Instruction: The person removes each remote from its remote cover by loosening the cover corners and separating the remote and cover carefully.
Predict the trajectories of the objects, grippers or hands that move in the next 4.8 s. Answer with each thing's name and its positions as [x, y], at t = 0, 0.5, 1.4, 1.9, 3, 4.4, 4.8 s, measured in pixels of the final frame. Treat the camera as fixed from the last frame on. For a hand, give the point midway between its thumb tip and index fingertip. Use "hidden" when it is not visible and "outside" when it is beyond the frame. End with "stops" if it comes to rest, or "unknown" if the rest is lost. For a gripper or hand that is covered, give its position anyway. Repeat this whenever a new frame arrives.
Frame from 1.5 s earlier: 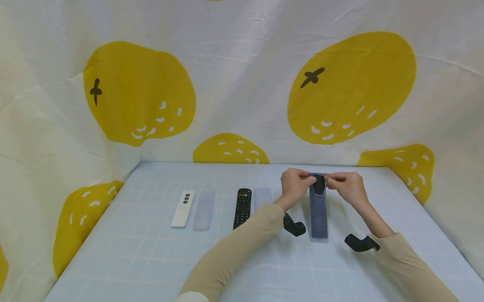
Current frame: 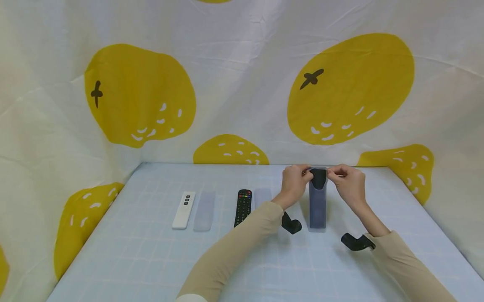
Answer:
left hand: [311, 175] [311, 172] [312, 172] [314, 170] [318, 183] [318, 187] [317, 189]
right hand: [331, 171] [331, 172] [329, 174] [329, 171] [336, 182] [336, 187] [339, 190]

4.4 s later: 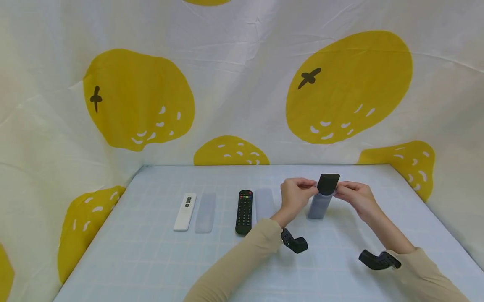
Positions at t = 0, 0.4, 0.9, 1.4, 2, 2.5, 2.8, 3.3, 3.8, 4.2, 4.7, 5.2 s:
left hand: [318, 186] [318, 188] [323, 190] [320, 192] [314, 192] [317, 193] [317, 193] [317, 194] [316, 194] stops
right hand: [337, 186] [339, 188] [337, 183] [335, 190] [333, 192] [334, 191] [331, 193] [332, 194] [331, 196] [332, 196] [331, 198] [334, 194]

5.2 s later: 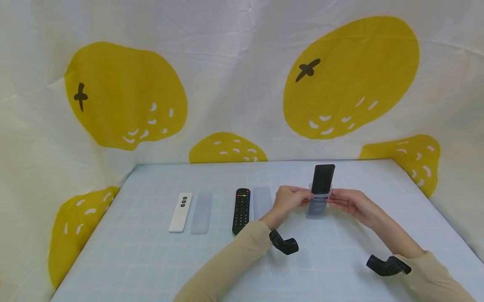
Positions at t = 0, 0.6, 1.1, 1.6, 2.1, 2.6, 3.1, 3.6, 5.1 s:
left hand: [313, 196] [313, 198] [314, 198] [314, 197] [314, 198] [313, 199] [313, 201] [312, 201] [310, 206]
right hand: [334, 193] [332, 196] [333, 198] [333, 199] [334, 200] [332, 200] [332, 202] [331, 204] [330, 209]

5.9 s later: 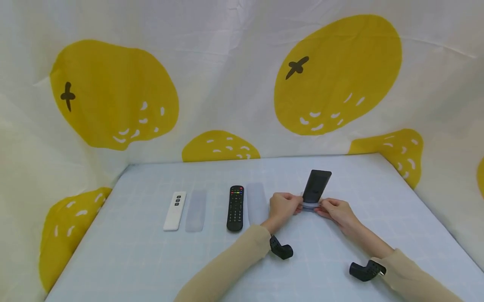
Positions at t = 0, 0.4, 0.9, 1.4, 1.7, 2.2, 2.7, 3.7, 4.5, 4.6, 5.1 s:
long black remote control: [315, 190] [314, 189] [312, 189] [314, 190] [314, 191] [314, 190] [316, 192] [311, 202] [304, 216] [303, 215] [304, 211]
translucent silicone remote cover: [310, 206] [310, 204] [309, 205] [310, 205] [309, 206] [308, 205] [309, 205] [307, 195] [306, 186] stops
left hand: [303, 202] [303, 201] [301, 199] [302, 200] [302, 202] [301, 200] [304, 199] [301, 198] [302, 189] [300, 187] [307, 200]
right hand: [319, 204] [318, 204] [319, 202] [321, 203] [319, 205] [316, 202] [316, 202] [313, 200] [312, 187] [311, 186] [312, 182]

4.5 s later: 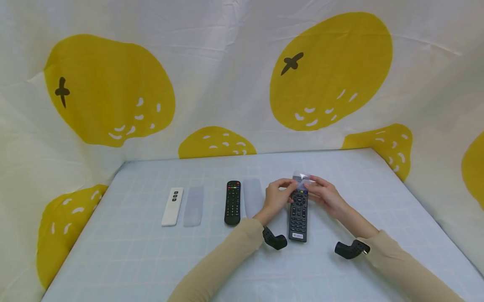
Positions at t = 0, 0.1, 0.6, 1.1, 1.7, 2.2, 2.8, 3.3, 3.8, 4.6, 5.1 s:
left hand: [297, 183] [296, 181] [302, 194] [302, 195] [299, 197] [300, 198] [299, 200] [298, 198] stops
right hand: [307, 181] [306, 180] [308, 176] [309, 176] [307, 178] [307, 173] [304, 172] [298, 176] [299, 175] [299, 169] [294, 169]

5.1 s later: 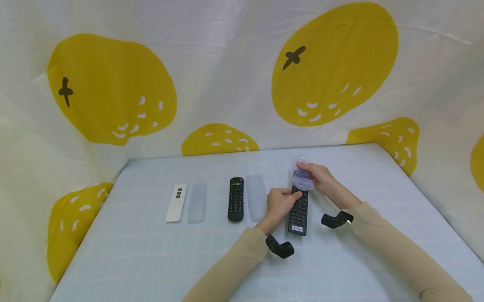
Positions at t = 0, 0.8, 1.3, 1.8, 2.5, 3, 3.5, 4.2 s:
translucent silicone remote cover: [302, 174] [299, 172] [301, 173] [294, 173] [302, 171] [303, 171] [304, 168] [296, 164]

